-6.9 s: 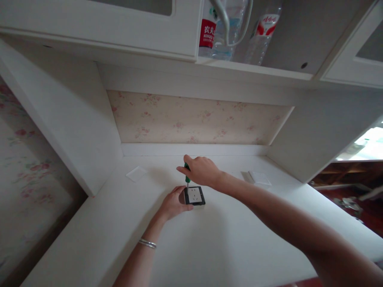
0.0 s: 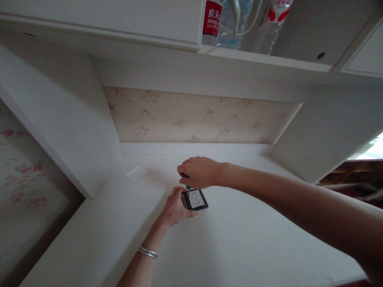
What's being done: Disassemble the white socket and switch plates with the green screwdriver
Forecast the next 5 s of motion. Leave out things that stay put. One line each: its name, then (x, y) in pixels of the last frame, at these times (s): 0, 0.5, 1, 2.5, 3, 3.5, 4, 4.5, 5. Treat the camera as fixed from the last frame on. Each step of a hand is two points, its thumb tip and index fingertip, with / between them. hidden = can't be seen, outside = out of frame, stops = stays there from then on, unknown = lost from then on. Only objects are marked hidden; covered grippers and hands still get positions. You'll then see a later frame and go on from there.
green-handled screwdriver: (188, 185) (217, 168) (226, 187) (216, 192) (221, 192) stops
white socket with dark rim: hidden (195, 198) (204, 203) (200, 200) (201, 198) (201, 196) (201, 197) stops
white socket back box: hidden hidden (190, 204) (202, 209) (201, 209) (200, 209) (200, 209) stops
right hand: (184, 182)/(184, 177) (224, 161)/(223, 162) (237, 184)/(236, 186) (221, 192)/(218, 192) (210, 194)/(205, 187) (211, 194)/(207, 186) (211, 196)/(209, 187) (209, 199)/(206, 192) (208, 199)/(205, 198)

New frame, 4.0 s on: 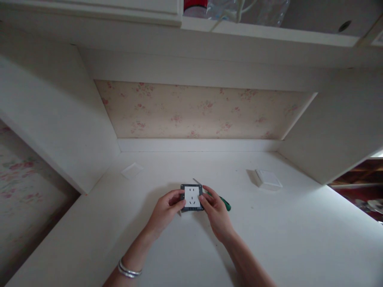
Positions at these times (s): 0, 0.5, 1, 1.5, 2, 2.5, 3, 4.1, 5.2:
white socket with dark rim: (192, 197) (191, 198) (191, 199) (190, 199) (190, 200) (191, 202) (143, 186) (142, 159) (142, 159)
white socket back box: (189, 211) (189, 199) stops
left hand: (187, 200)/(187, 192) (186, 200)/(186, 193) (186, 200)/(186, 199) (185, 198)/(184, 197) (185, 198)/(185, 197) (186, 199)/(186, 197) (140, 185)/(137, 184) (132, 163)/(130, 162) (190, 210)/(193, 219)
right hand: (202, 196)/(202, 186) (200, 200)/(199, 192) (200, 199)/(197, 198) (199, 202)/(198, 196) (199, 202)/(197, 200) (205, 204)/(200, 203) (213, 200)/(210, 196) (204, 200)/(202, 198) (192, 217)/(188, 215)

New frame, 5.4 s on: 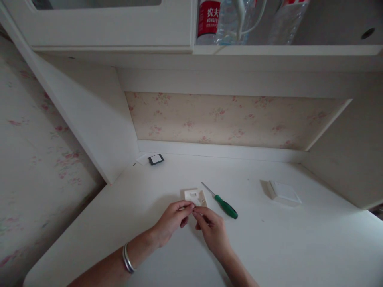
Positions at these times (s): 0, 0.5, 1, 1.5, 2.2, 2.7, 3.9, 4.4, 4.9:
white socket back box: (194, 198) (194, 198) (194, 198) (194, 198) (194, 197) (158, 180) (163, 155) stops
small metal screw: (194, 209) (156, 184) (130, 167) stops
left hand: (195, 206)/(198, 212) (140, 173)/(139, 175) (153, 171)/(154, 165) (164, 163)/(159, 158) (195, 212)/(202, 205) (148, 189)/(158, 181) (164, 162)/(168, 157) (181, 188)/(184, 188) (190, 203)/(192, 207)
right hand: (197, 214)/(192, 213) (195, 216)/(192, 216) (192, 219)/(188, 220) (191, 218)/(188, 220) (194, 217)/(190, 219) (192, 221)/(190, 222) (193, 218)/(191, 219) (222, 201)/(219, 198) (274, 192)/(294, 190)

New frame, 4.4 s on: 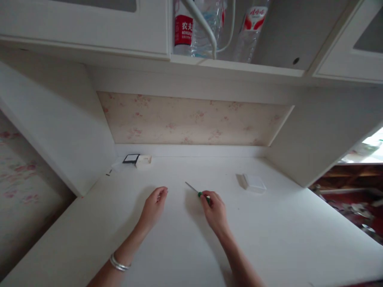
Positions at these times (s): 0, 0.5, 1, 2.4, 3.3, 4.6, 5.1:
white switch body with dark rim: (254, 183) (254, 183) (248, 180) (165, 197) (174, 205) (178, 207) (178, 209)
white switch cover frame: (255, 181) (255, 181) (249, 177) (164, 193) (174, 204) (178, 205) (178, 207)
left hand: (165, 190)/(168, 190) (174, 203)/(177, 207) (172, 202)/(174, 203) (162, 203)/(157, 184) (170, 219)/(170, 192) (175, 221)/(172, 193) (175, 221)/(172, 193)
right hand: (204, 196)/(201, 194) (245, 182)/(260, 179) (243, 181)/(258, 177) outside (196, 204)/(198, 198) (185, 218)/(187, 202) (186, 219)/(188, 204)

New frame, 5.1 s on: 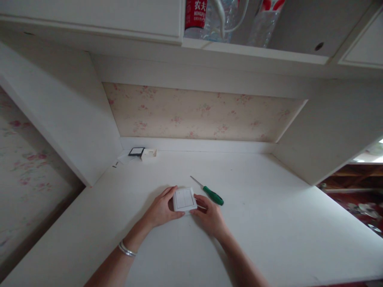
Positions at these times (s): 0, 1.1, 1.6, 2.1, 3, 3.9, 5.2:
green-handled screwdriver: (208, 191) (208, 191) (208, 191) (208, 191) (208, 191) (217, 184) (216, 194)
white switch cover frame: (185, 199) (185, 198) (182, 194) (150, 173) (159, 165) stops
left hand: (181, 213)/(179, 186) (182, 214)/(179, 184) (180, 204)/(176, 182) (145, 175)/(152, 176) (154, 172)/(153, 169) (186, 210)/(187, 192) (190, 213)/(189, 192)
right hand: (192, 211)/(194, 197) (193, 211)/(195, 196) (194, 211)/(195, 195) (195, 211)/(195, 197) (199, 205)/(198, 197) (227, 187)/(232, 183) (231, 177)/(228, 182)

